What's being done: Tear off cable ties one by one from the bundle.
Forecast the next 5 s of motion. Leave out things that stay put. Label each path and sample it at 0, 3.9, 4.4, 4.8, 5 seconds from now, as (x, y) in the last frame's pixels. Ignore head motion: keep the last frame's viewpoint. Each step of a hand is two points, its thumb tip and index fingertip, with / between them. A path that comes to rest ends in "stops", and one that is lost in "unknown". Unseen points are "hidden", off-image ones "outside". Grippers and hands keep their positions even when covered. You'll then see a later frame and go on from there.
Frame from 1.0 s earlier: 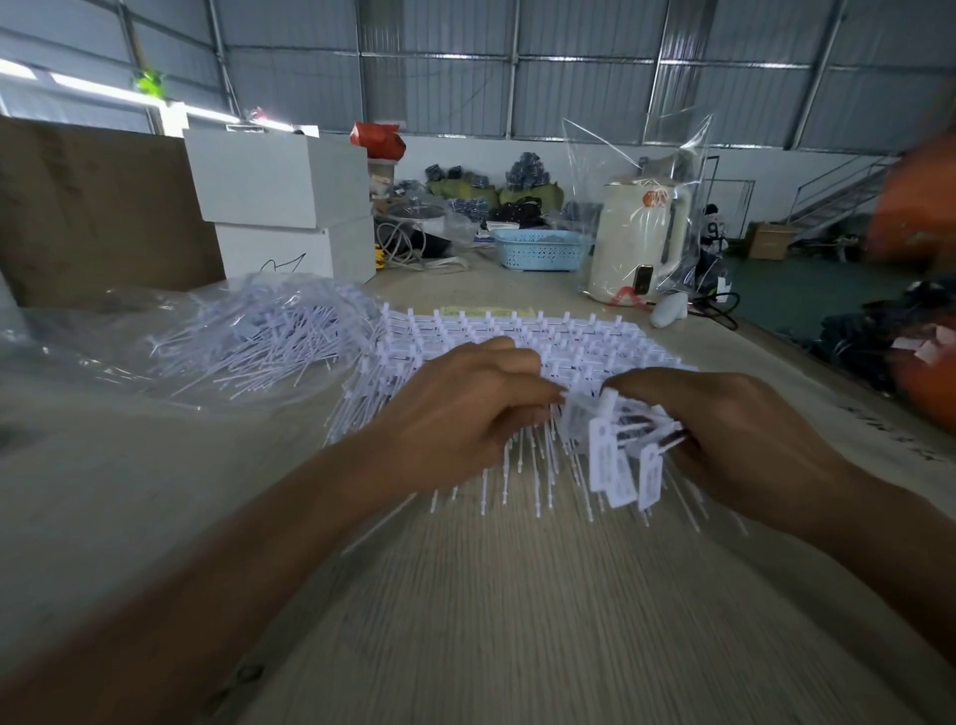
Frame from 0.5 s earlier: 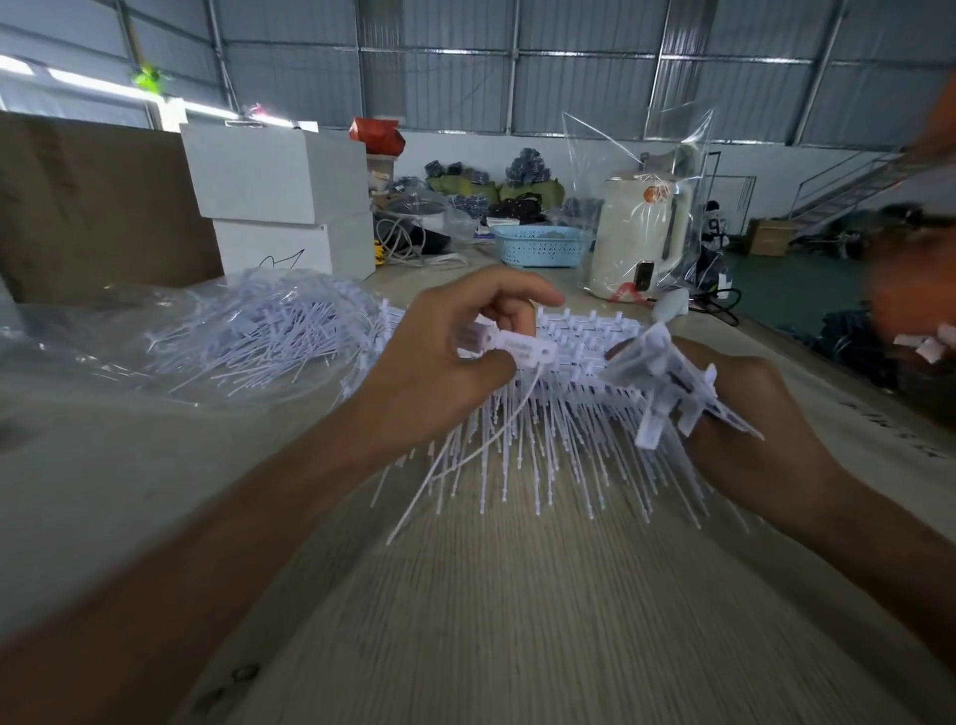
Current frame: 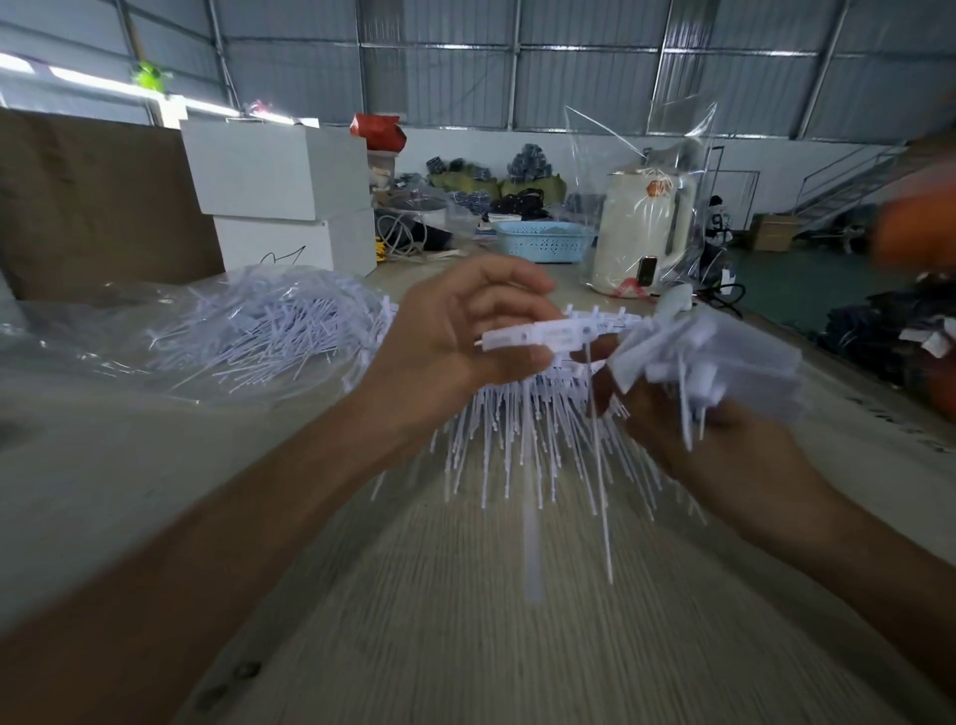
bunch of loose white cable ties: (695, 366) hidden (689, 357) (688, 359) (743, 320)
short strip of white cable ties: (545, 338) (563, 329) (587, 308) (595, 323) hidden
left hand: (553, 360)/(544, 291) (551, 299)/(550, 349) (555, 300)/(571, 333) (563, 308)/(577, 343) (617, 361)/(618, 327)

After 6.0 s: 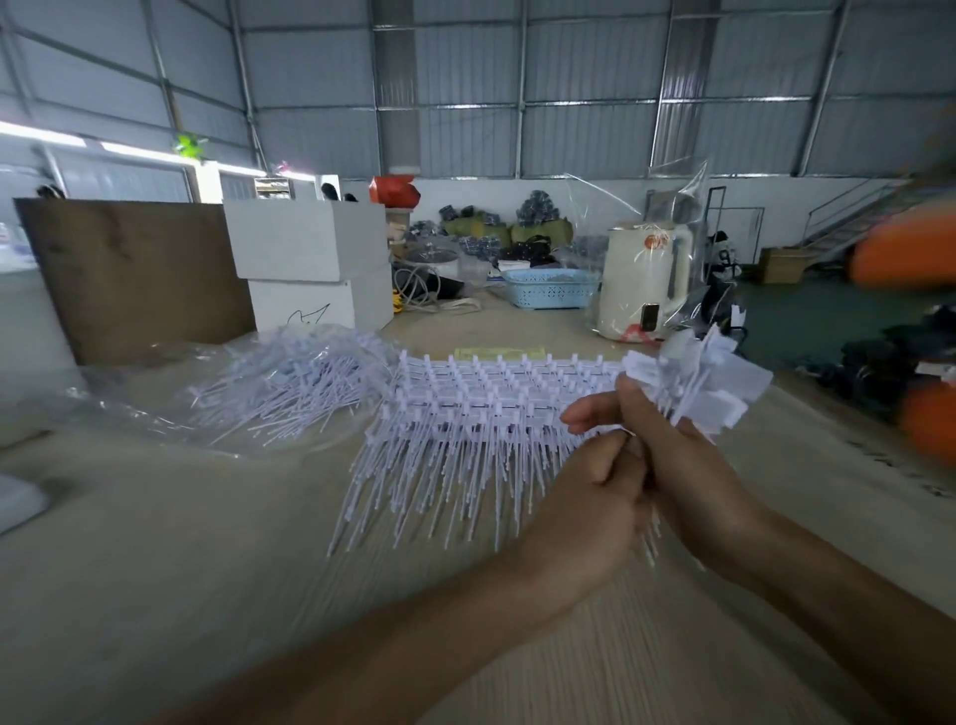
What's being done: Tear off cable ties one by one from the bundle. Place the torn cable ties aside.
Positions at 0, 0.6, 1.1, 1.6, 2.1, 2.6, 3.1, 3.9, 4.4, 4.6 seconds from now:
bunch of loose white cable ties: (687, 396) (276, 426) (311, 401) (322, 365) hidden hidden hidden hidden hidden hidden
long strip of joined white cable ties: hidden hidden hidden hidden hidden hidden (547, 423) (547, 423) (546, 414) (552, 403)
left hand: (646, 436)/(669, 466) (227, 445)/(223, 483) (289, 402)/(305, 425) (303, 380)/(308, 371) (357, 379)/(361, 380) (329, 385)/(351, 392) (445, 410)/(462, 390) (392, 421)/(385, 433) (396, 426)/(398, 404) (398, 426)/(399, 408)
right hand: (619, 370)/(565, 418) (490, 475)/(468, 448) (405, 524)/(393, 494) (411, 521)/(396, 498) (411, 522)/(395, 499) (415, 488)/(411, 453) (640, 424)/(651, 391) (713, 432)/(714, 409) (704, 415)/(688, 430) (702, 413)/(692, 414)

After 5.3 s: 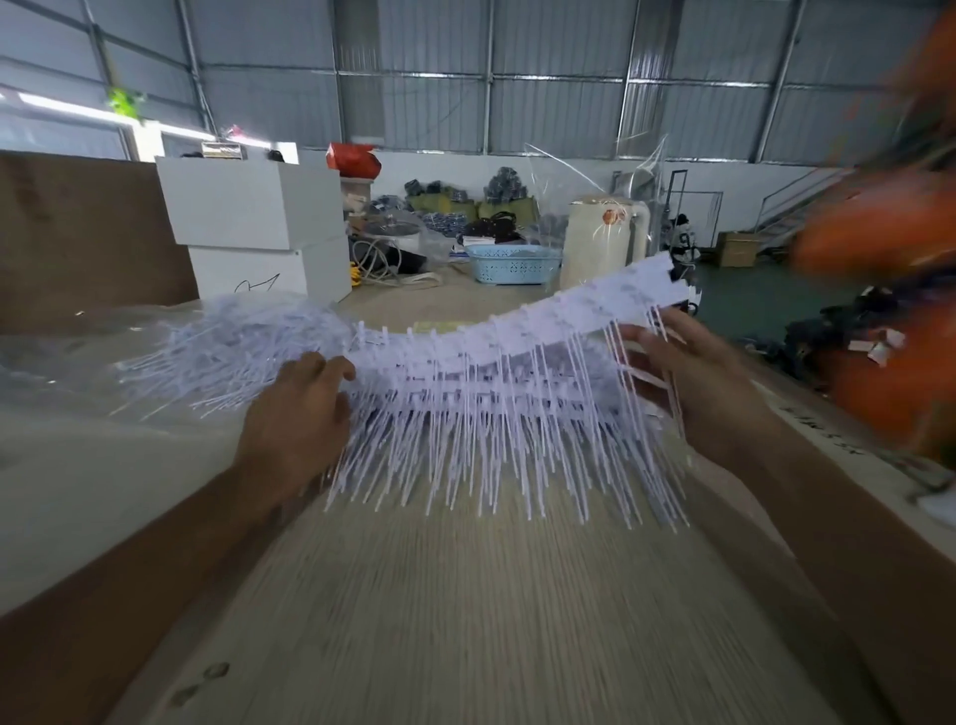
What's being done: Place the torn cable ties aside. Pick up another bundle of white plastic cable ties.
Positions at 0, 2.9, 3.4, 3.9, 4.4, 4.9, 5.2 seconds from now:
long strip of joined white cable ties: (515, 335) (443, 259) (494, 245) (455, 401) (465, 424) (476, 408) (481, 386)
left hand: (337, 392)/(347, 374) (326, 269)/(329, 256) (371, 280)/(371, 271) (311, 337)/(308, 325) (310, 346)/(312, 337) (309, 362)/(319, 348) (384, 357)/(394, 322)
right hand: (643, 337)/(623, 325) (593, 334)/(585, 311) (590, 293)/(627, 246) (605, 434)/(601, 436) (621, 457)/(614, 458) (622, 424)/(628, 422) (600, 385)/(597, 383)

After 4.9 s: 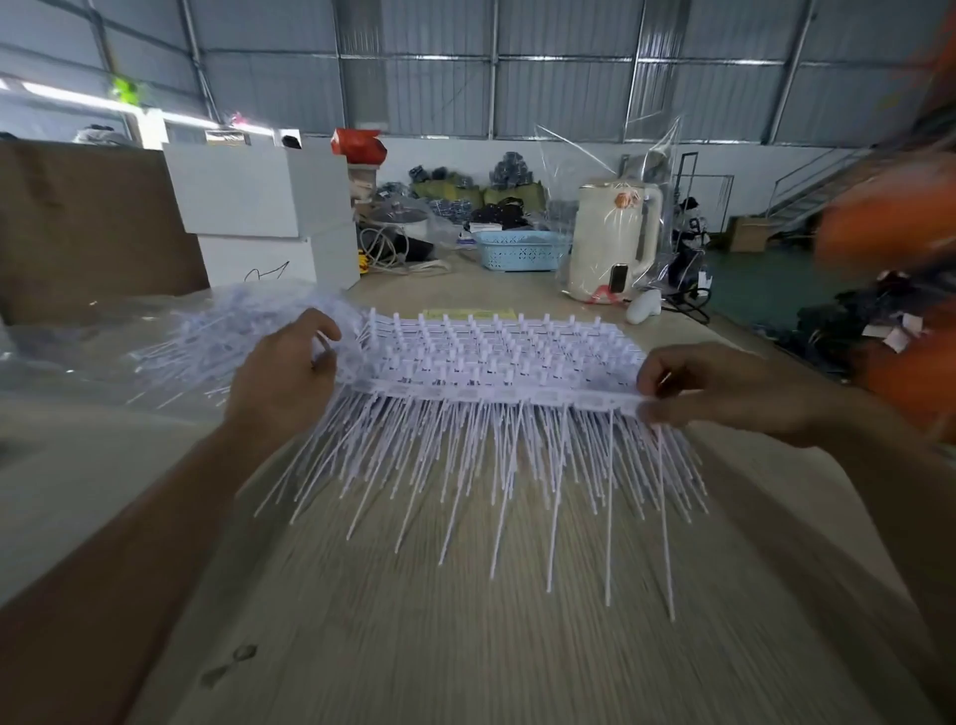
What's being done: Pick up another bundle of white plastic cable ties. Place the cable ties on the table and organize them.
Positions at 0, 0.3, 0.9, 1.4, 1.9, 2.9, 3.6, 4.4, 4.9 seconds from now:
long strip of joined white cable ties: (493, 396) (498, 374) (455, 386) (433, 396) (432, 412) (410, 413) (394, 419) (401, 419) (412, 419)
left hand: (324, 350)/(334, 336) (399, 345)/(410, 309) (573, 376)/(569, 358) (566, 369)/(570, 368) (581, 409)/(583, 378) (546, 402)/(550, 395) (545, 410)/(549, 393) (563, 417)/(551, 392) (513, 428)/(521, 409)
right hand: (643, 412)/(648, 410) (620, 373)/(616, 371) (596, 364)/(608, 388) (601, 353)/(598, 360) (665, 334)/(636, 331) (570, 385)/(577, 399) (573, 373)/(582, 387) (570, 377)/(558, 403) (555, 377)/(567, 412)

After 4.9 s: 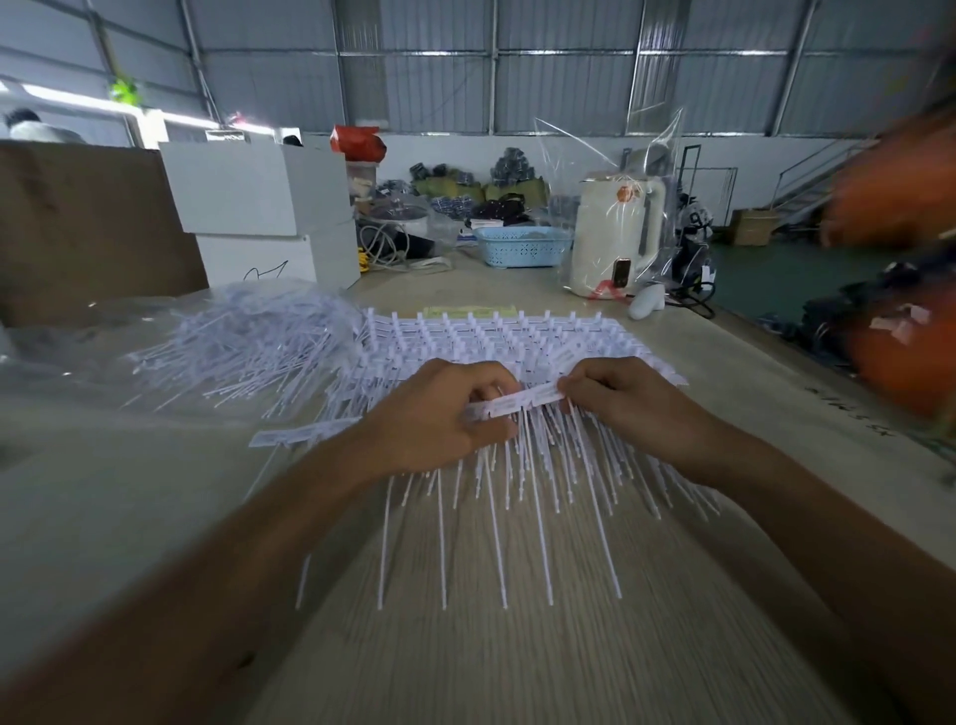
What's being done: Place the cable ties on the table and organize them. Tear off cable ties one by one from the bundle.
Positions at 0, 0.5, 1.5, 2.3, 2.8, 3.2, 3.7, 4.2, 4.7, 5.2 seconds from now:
long strip of joined white cable ties: (411, 419) (384, 424) (380, 420) (372, 424) (372, 425) (389, 424) (396, 417) (388, 382) (409, 370) (417, 377)
small bunch of loose white cable ties: hidden hidden (526, 493) (562, 415) (564, 357) (593, 306) (556, 336) (563, 337) (579, 343) (572, 293)
left hand: (514, 426)/(521, 406) (510, 411)/(498, 414) (508, 417)/(506, 399) (503, 410)/(501, 396) (509, 406)/(511, 389) (531, 413)/(520, 390) (546, 407)/(514, 378) (500, 382)/(507, 368) (509, 377)/(516, 351) (510, 355)/(510, 365)
right hand: (556, 374)/(569, 409) (542, 395)/(572, 405) (519, 457)/(530, 450) (567, 433)/(577, 452) (566, 400)/(551, 349) (586, 325)/(570, 361) (521, 369)/(559, 399) (540, 363)/(553, 404) (541, 371)/(549, 405) (551, 345)/(589, 378)

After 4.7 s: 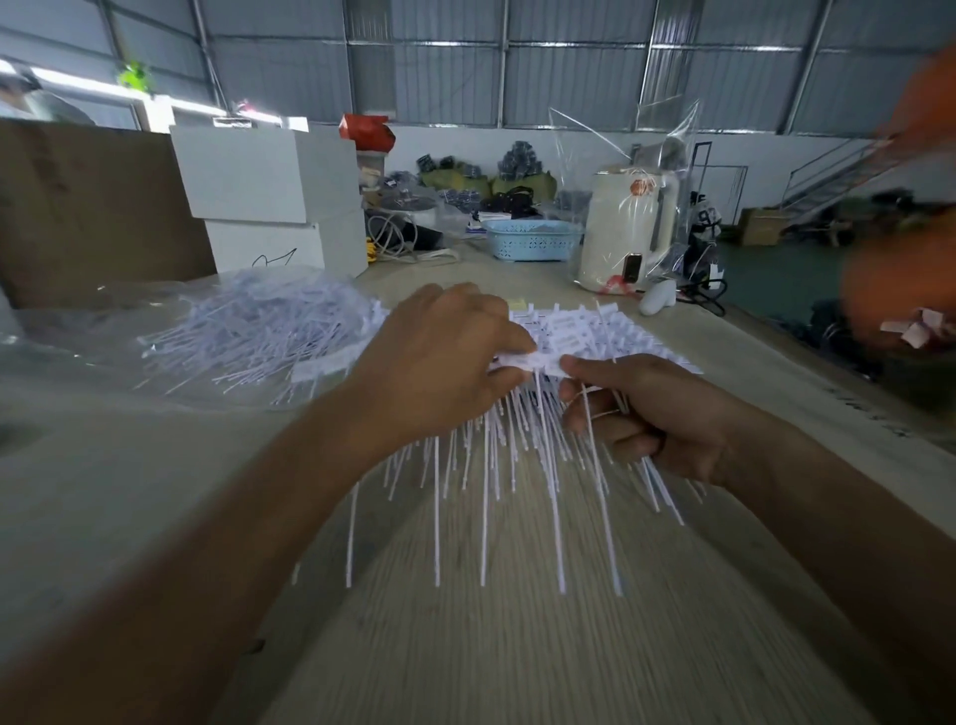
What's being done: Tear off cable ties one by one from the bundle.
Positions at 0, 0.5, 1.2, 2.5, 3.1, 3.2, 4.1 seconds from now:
long strip of joined white cable ties: (426, 359) (435, 366) (434, 432) (476, 383) (471, 371) (470, 369) (487, 387)
small bunch of loose white cable ties: (600, 335) (597, 284) (697, 245) (590, 315) (607, 289) (603, 291) (607, 308)
left hand: (528, 369)/(536, 343) (531, 346)/(530, 356) (544, 417)/(543, 412) (570, 358)/(556, 332) (528, 355)/(530, 355) (527, 354)/(532, 356) (553, 405)/(558, 391)
right hand: (560, 363)/(567, 398) (574, 337)/(610, 371) (676, 270)/(678, 316) (558, 367)/(551, 403) (575, 328)/(593, 376) (579, 326)/(594, 371) (597, 332)/(600, 373)

